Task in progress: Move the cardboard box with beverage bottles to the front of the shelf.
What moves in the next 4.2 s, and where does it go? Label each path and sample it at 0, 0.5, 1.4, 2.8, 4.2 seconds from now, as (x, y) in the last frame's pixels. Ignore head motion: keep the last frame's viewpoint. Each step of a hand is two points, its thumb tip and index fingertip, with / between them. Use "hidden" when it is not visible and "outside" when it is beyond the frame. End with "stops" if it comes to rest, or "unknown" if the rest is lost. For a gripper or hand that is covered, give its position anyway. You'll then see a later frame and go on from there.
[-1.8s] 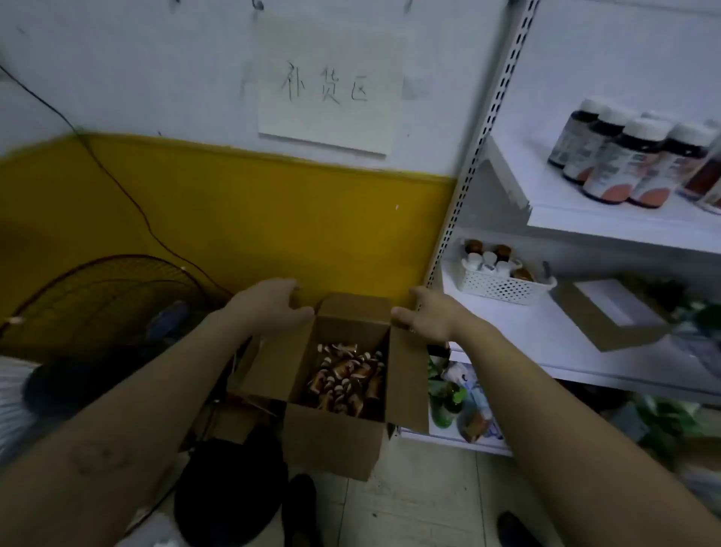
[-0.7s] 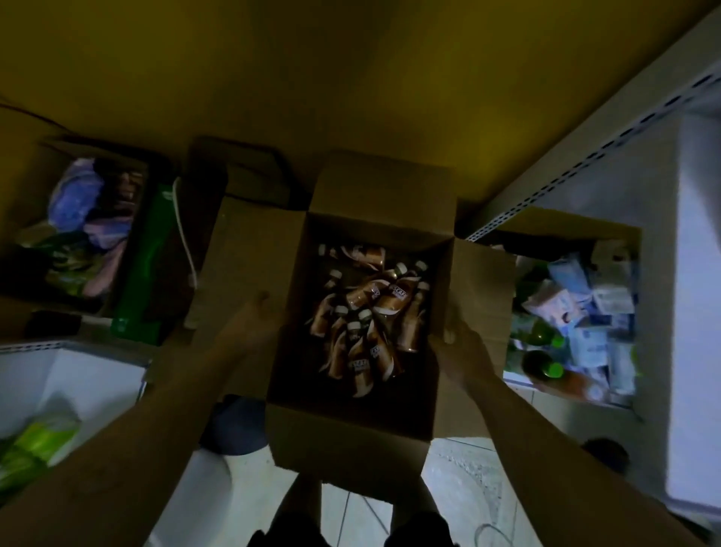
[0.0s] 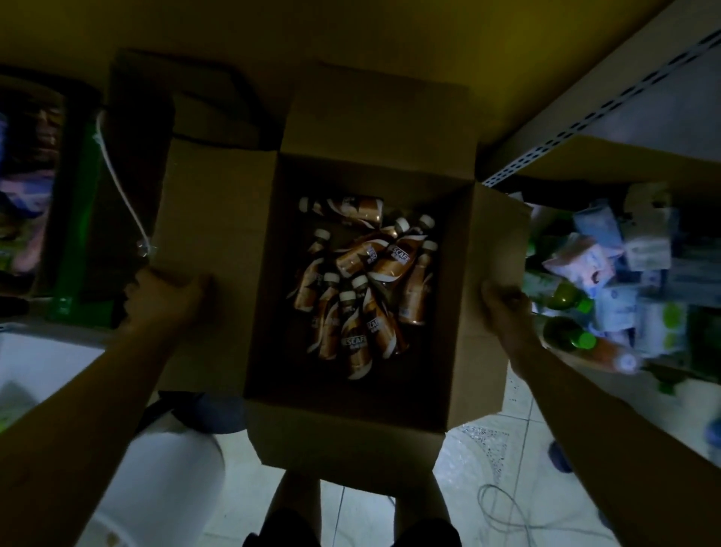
open cardboard box: (360, 291) (360, 290) (361, 307) hidden hidden
left hand: (210, 275)/(151, 273) (206, 279)/(169, 284) (259, 290)/(244, 310) unknown
right hand: (482, 281)/(501, 288) (521, 305)/(579, 313) (477, 320)/(497, 349) unknown

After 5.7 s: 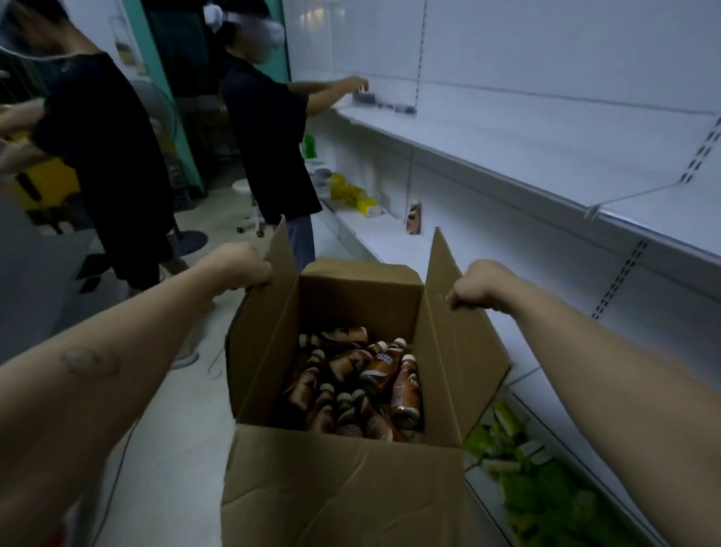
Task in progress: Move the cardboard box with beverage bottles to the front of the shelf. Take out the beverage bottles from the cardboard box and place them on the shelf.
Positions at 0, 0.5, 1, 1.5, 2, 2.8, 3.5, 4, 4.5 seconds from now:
open cardboard box: (355, 389) (359, 395) (361, 408) (366, 464) (389, 499) (388, 528) (385, 522) stops
left hand: (270, 278)/(253, 284) (291, 311)/(278, 321) (314, 334)/(301, 340) (345, 377)/(328, 383) (369, 419)/(352, 420) (359, 450)/(347, 447) (370, 453)/(376, 443) (388, 374)/(400, 358) (384, 329)/(398, 315)
right hand: (451, 306)/(463, 306) (435, 330)/(443, 334) (408, 390)/(407, 394) (412, 469)/(410, 493) (434, 538)/outside outside (393, 494)/(420, 509) (397, 380)/(426, 372) (392, 343)/(424, 336)

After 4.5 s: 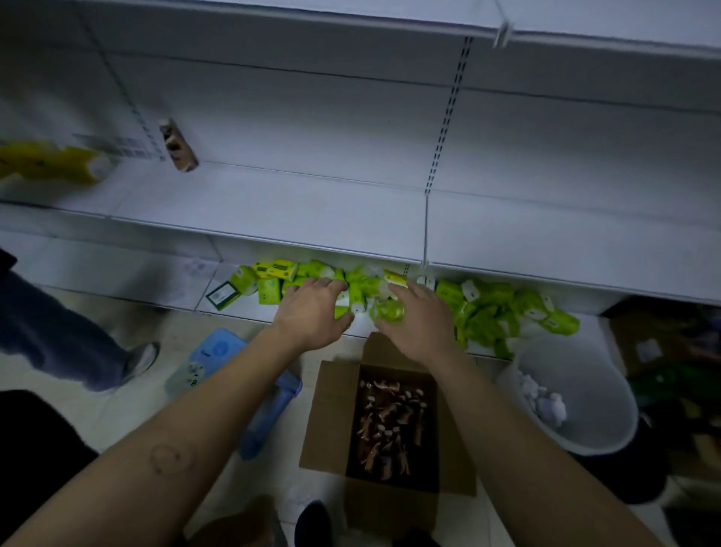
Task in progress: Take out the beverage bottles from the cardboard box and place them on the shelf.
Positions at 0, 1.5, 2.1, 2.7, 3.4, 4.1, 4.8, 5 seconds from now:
brown Nescafe bottle: hidden hidden hidden hidden (369, 415) (364, 422) (389, 421) (394, 406)
left hand: (353, 311)/(344, 282) (402, 323)/(420, 313) (415, 372)/(438, 360) (414, 379)/(427, 375) (375, 395)/(386, 383) (371, 397)/(386, 378) (390, 384)/(387, 379) (392, 377)/(392, 367)
right hand: (375, 317)/(390, 281) (403, 350)/(442, 356) (425, 407)/(466, 417) (414, 408)/(440, 425) (371, 404)/(379, 418) (362, 419)/(373, 421) (377, 414)/(392, 424) (380, 397)/(391, 409)

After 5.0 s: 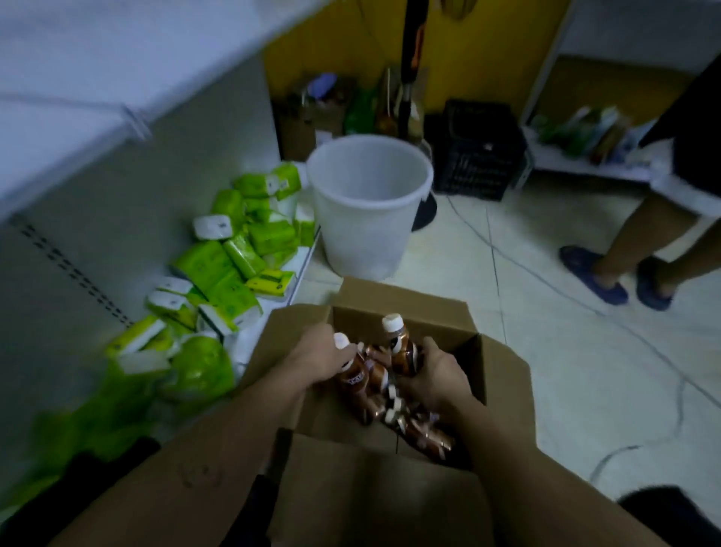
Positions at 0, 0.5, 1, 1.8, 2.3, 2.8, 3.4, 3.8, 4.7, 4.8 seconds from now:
brown Nescafe bottle: (353, 376) (227, 212) hidden hidden hidden hidden hidden hidden hidden hidden
brown Nescafe bottle: (403, 352) (434, 194) hidden hidden hidden hidden hidden hidden hidden hidden
left hand: (356, 344)/(331, 348) outside/(189, 48) unknown
right hand: (390, 375)/(410, 355) (394, 240)/(455, 159) unknown

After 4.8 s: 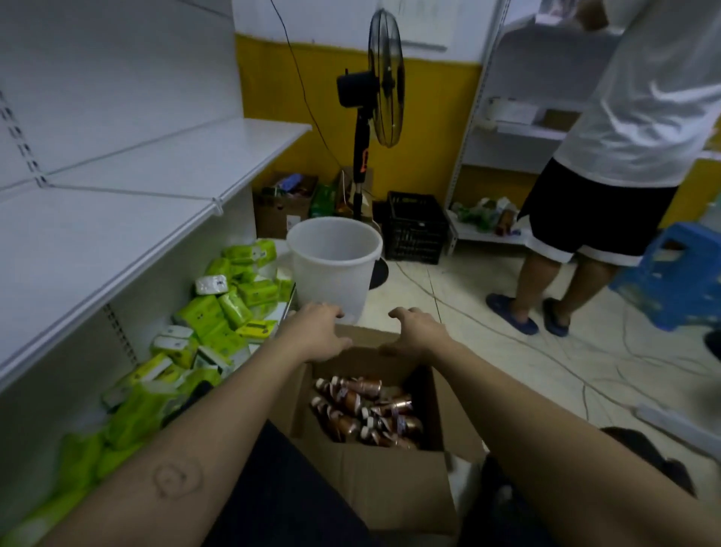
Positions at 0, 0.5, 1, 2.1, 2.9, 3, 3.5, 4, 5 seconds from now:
brown Nescafe bottle: (338, 421) (338, 421) (338, 421) (337, 421) (341, 332) (340, 311) (234, 193) outside hidden
brown Nescafe bottle: (391, 441) (391, 441) (391, 441) (385, 445) (380, 333) (379, 309) (297, 197) outside hidden
left hand: (356, 340)/(341, 311) (355, 398)/(347, 393) (353, 414)/(351, 418) (348, 411)/(336, 427) (355, 341)/(335, 332) (355, 322)/(334, 311) (267, 210)/(223, 196) outside unknown
right hand: (376, 350)/(390, 314) (378, 402)/(387, 387) (386, 439)/(393, 421) (389, 458)/(397, 442) (363, 342)/(383, 335) (364, 322)/(382, 310) (269, 220)/(295, 201) outside unknown

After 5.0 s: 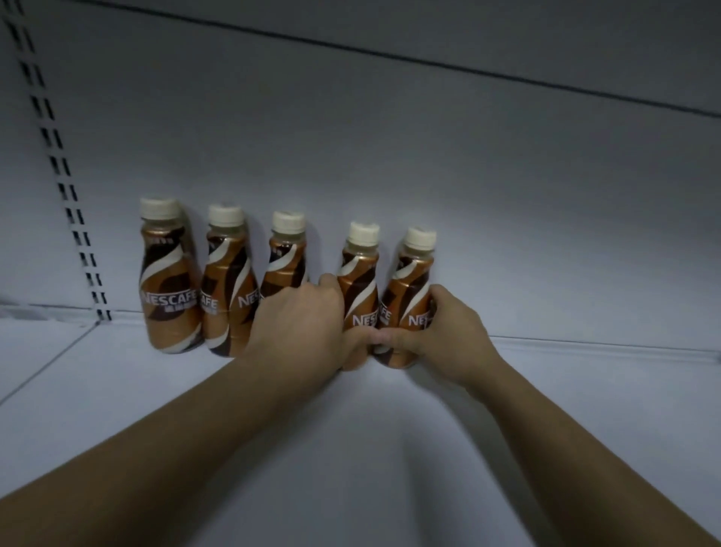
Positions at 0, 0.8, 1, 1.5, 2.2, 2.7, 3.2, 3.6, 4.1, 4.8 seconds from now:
brown Nescafe bottle: (356, 298) (341, 295) (339, 296) (339, 296) hidden hidden hidden hidden hidden hidden
brown Nescafe bottle: (406, 300) (388, 300) (390, 302) (390, 302) hidden hidden hidden hidden hidden hidden
left hand: (386, 326)/(332, 295) (365, 304)/(325, 275) (387, 329)/(363, 297) outside unknown
right hand: (371, 334)/(402, 298) (367, 349)/(395, 301) (385, 350)/(436, 266) outside unknown

